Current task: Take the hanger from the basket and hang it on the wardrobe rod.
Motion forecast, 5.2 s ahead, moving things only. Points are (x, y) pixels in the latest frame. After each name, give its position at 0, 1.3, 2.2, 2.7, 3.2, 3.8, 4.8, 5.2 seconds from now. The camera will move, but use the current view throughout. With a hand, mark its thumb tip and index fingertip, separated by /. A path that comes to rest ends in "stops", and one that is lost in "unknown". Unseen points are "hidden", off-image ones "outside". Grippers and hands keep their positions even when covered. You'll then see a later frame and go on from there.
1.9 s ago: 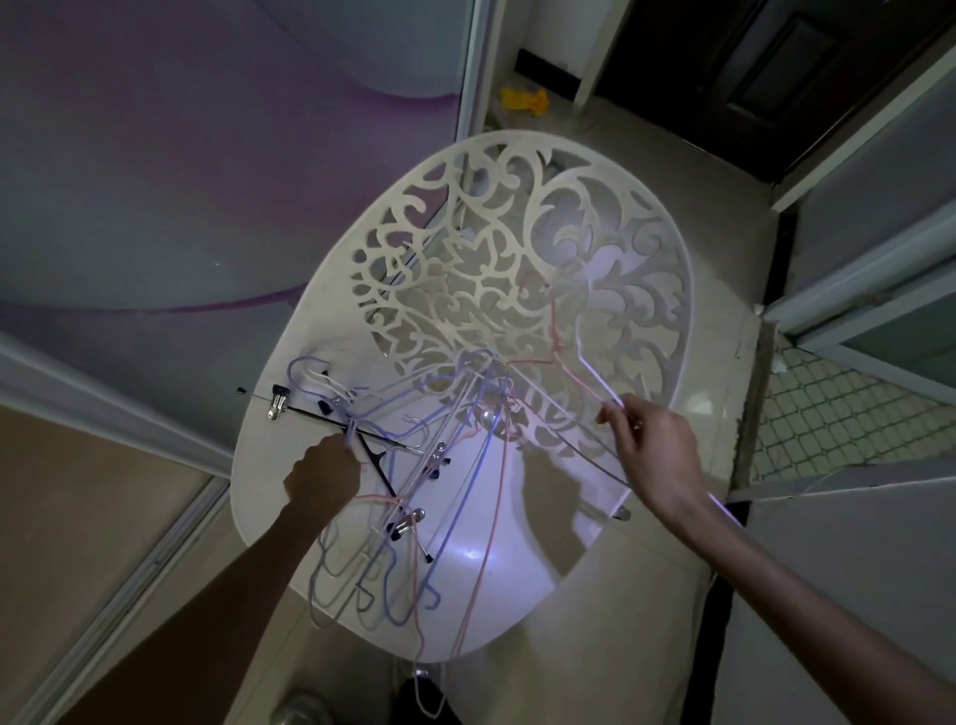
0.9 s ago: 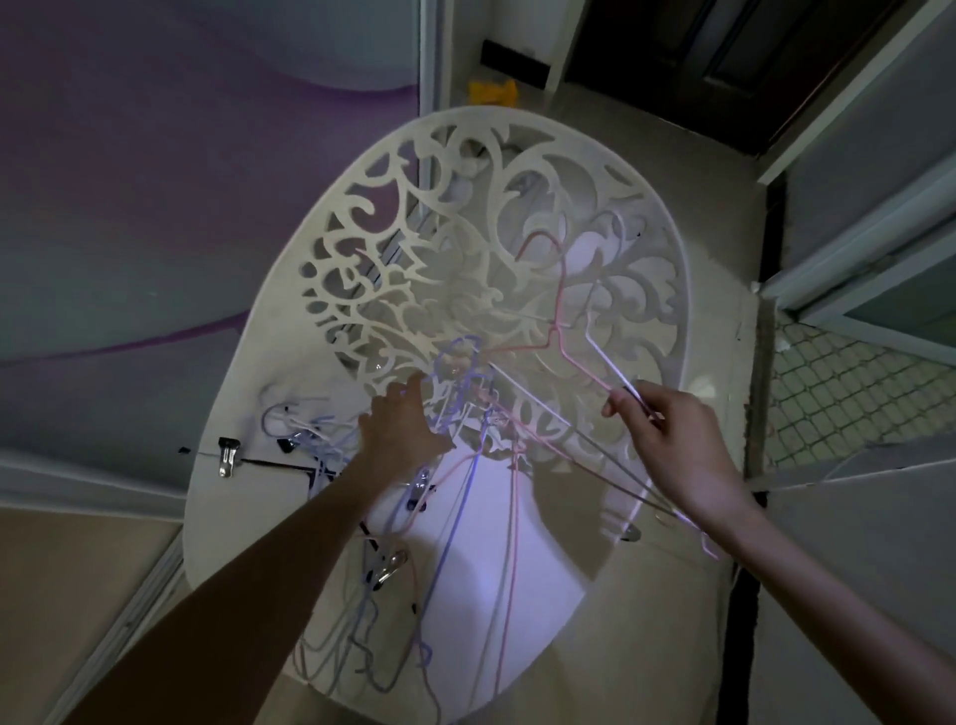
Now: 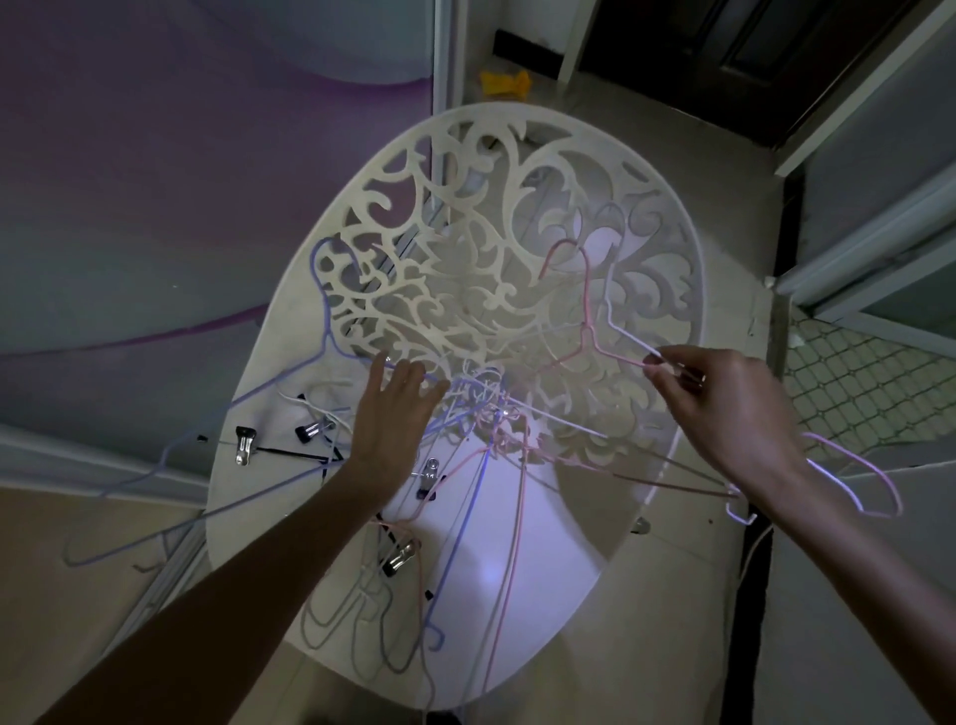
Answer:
white wire hanger: (635, 392) (651, 340) (290, 610) hidden hidden hidden hidden hidden
pink wire hanger: (620, 411) (642, 362) outside hidden hidden hidden hidden hidden
blue wire hanger: (306, 426) (334, 448) hidden hidden hidden hidden hidden hidden
left hand: (389, 447)/(431, 386) (439, 491)/(460, 395) outside unknown
right hand: (649, 359)/(645, 354) (686, 322)/(663, 321) unknown

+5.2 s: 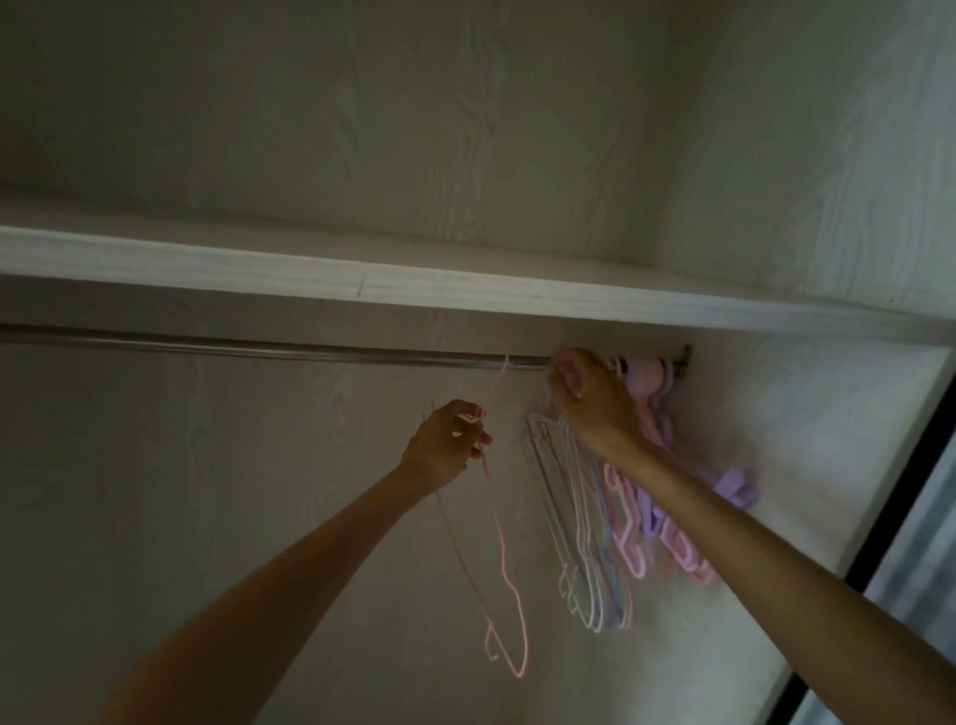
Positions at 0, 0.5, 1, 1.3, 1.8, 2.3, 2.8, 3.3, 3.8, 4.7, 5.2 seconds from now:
pink wire hanger: (481, 523) (511, 481) (544, 480) (537, 481) (562, 481) hidden hidden hidden hidden hidden hidden
left hand: (478, 421)/(487, 414) (506, 423)/(499, 406) (470, 391)/(484, 340) (479, 393)/(488, 335) (724, 618)/(725, 607) outside outside outside outside outside outside
right hand: (551, 368)/(552, 358) (527, 371)/(537, 336) (557, 389)/(564, 355) (574, 392)/(580, 347) (781, 648)/(757, 626) outside outside outside outside outside outside

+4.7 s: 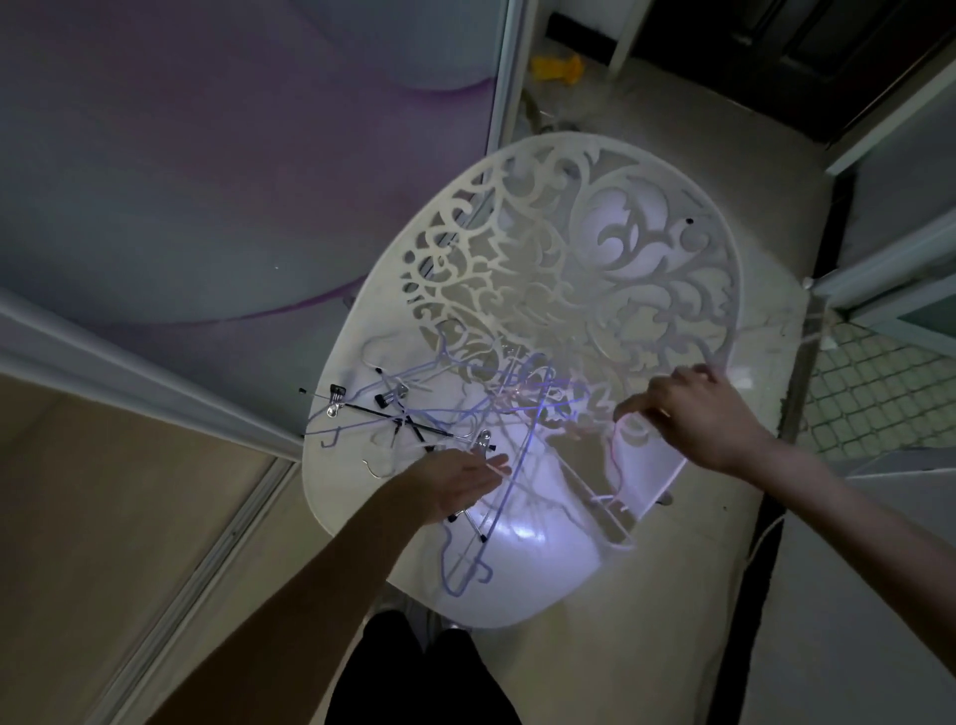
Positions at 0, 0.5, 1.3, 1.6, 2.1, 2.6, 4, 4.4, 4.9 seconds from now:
pink wire hanger: (657, 411) (687, 373) (618, 485) (624, 463) (610, 454) (618, 447) (517, 639) hidden hidden
white wire hanger: (515, 478) (451, 436) (397, 438) (408, 396) (423, 416) (436, 404) hidden hidden hidden
left hand: (479, 467)/(495, 463) (427, 412)/(438, 422) (399, 424)/(399, 391) (412, 353)/(423, 356) (428, 385)/(432, 397) (451, 386)/(451, 391) outside unknown
right hand: (640, 411)/(610, 410) (615, 386)/(614, 379) (608, 423)/(591, 420) (595, 401)/(576, 386) (593, 389)/(573, 377) (605, 400)/(585, 387) (300, 558)/(326, 555) unknown

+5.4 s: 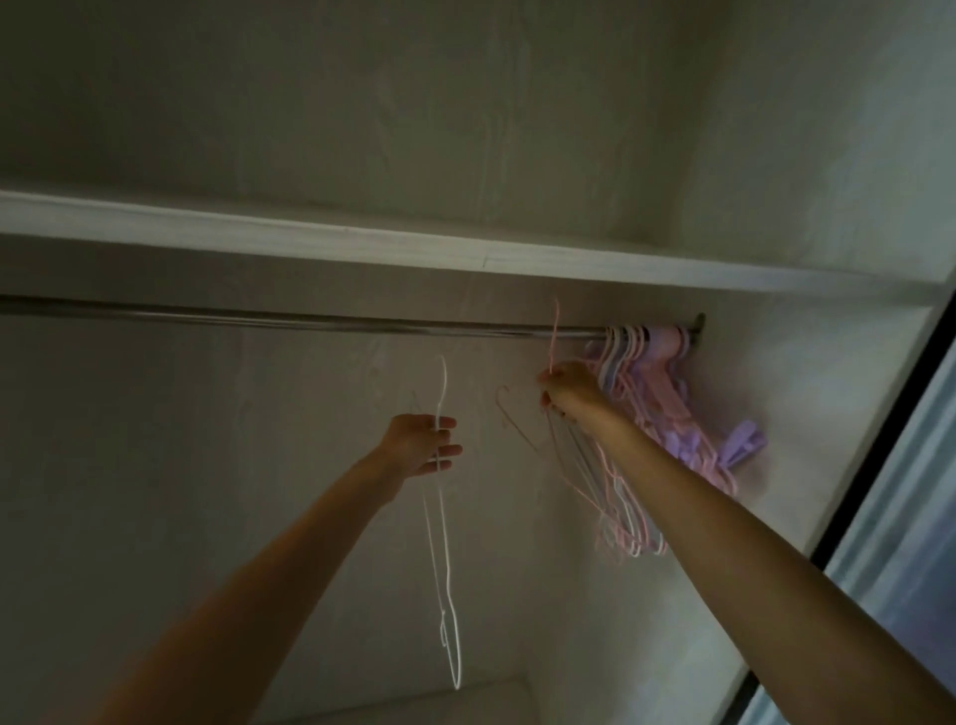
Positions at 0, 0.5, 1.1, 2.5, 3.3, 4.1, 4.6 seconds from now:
pink wire hanger: (565, 441) (555, 468) (541, 443) (576, 459) (590, 458) (590, 458) hidden
white wire hanger: (439, 516) (435, 498) (431, 498) (450, 482) (546, 446) (574, 457) (563, 434)
left hand: (448, 438)/(454, 431) (444, 421)/(452, 415) (444, 420)/(452, 413) (468, 407)/(465, 403) (492, 357)/(499, 318) (483, 401)/(484, 318) (515, 422)/(502, 362)
right hand: (545, 376)/(537, 387) (543, 424)/(533, 432) (538, 402)/(523, 407) (579, 364)/(600, 310) (548, 397)/(537, 407) (582, 377)/(590, 332) (638, 434)/(630, 412)

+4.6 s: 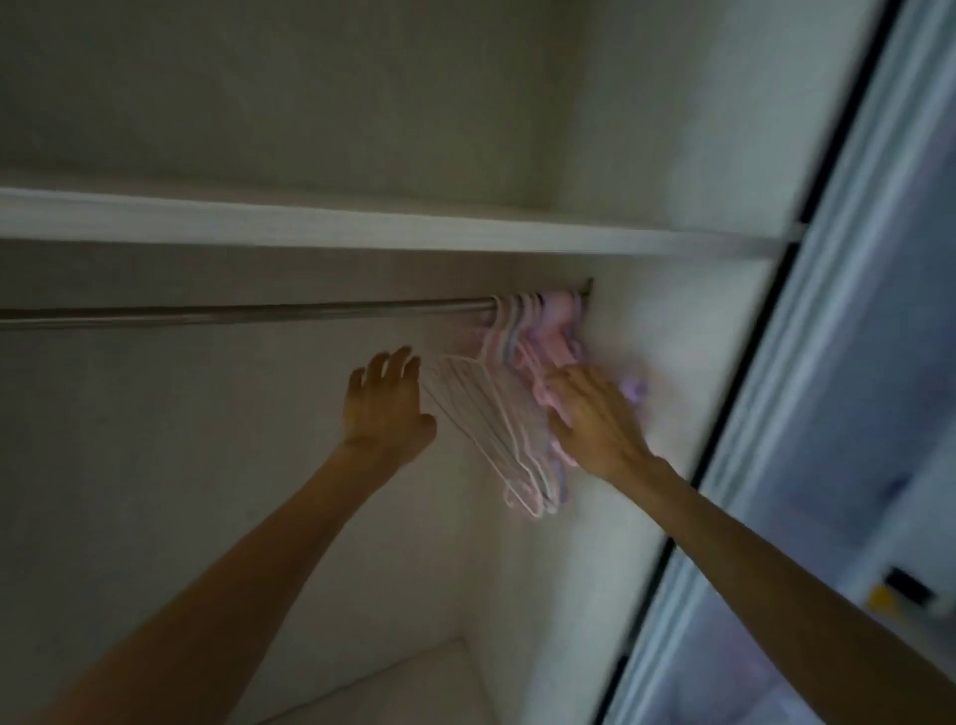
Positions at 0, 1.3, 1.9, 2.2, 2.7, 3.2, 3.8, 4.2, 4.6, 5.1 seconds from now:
left hand: (430, 411)/(413, 349) outside outside outside outside outside outside outside outside outside
right hand: (554, 411)/(546, 390) outside outside outside outside outside outside outside outside outside

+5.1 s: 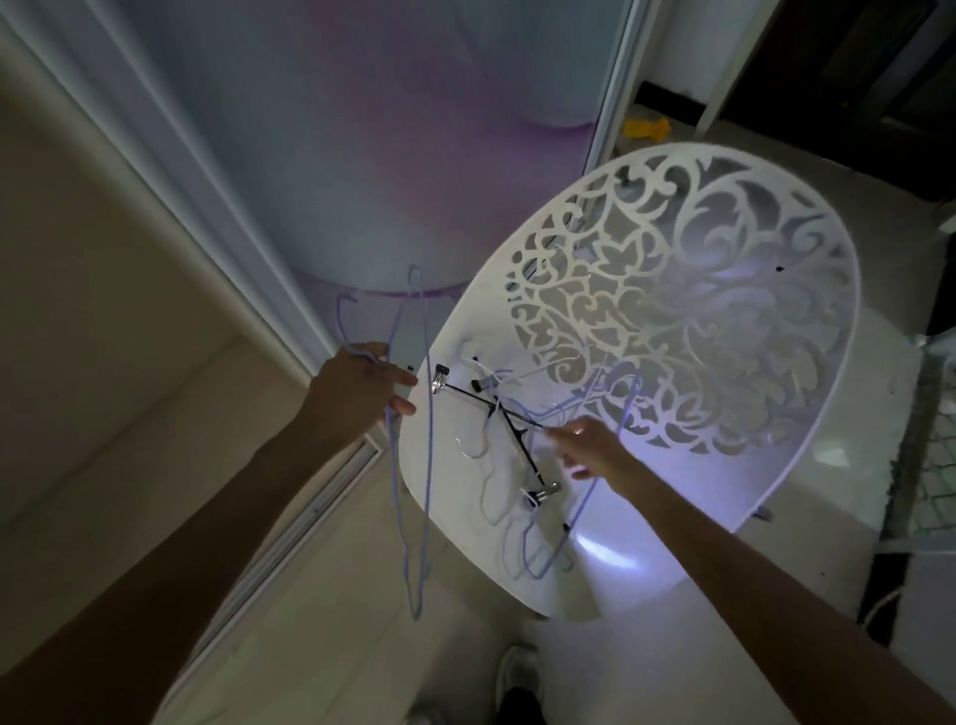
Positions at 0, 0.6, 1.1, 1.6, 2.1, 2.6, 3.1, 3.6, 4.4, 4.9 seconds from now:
blue wire hanger: (411, 441) (402, 486) (458, 483) (429, 521) hidden hidden hidden hidden hidden hidden
white wire hanger: (515, 448) (532, 477) (648, 458) (715, 484) outside hidden hidden hidden hidden hidden
left hand: (385, 372)/(402, 357) (395, 431)/(402, 415) (452, 414)/(455, 405) (403, 419)/(403, 405) unknown
right hand: (540, 429)/(555, 448) (514, 488)/(551, 474) (632, 442)/(642, 454) (729, 481)/(683, 499) unknown

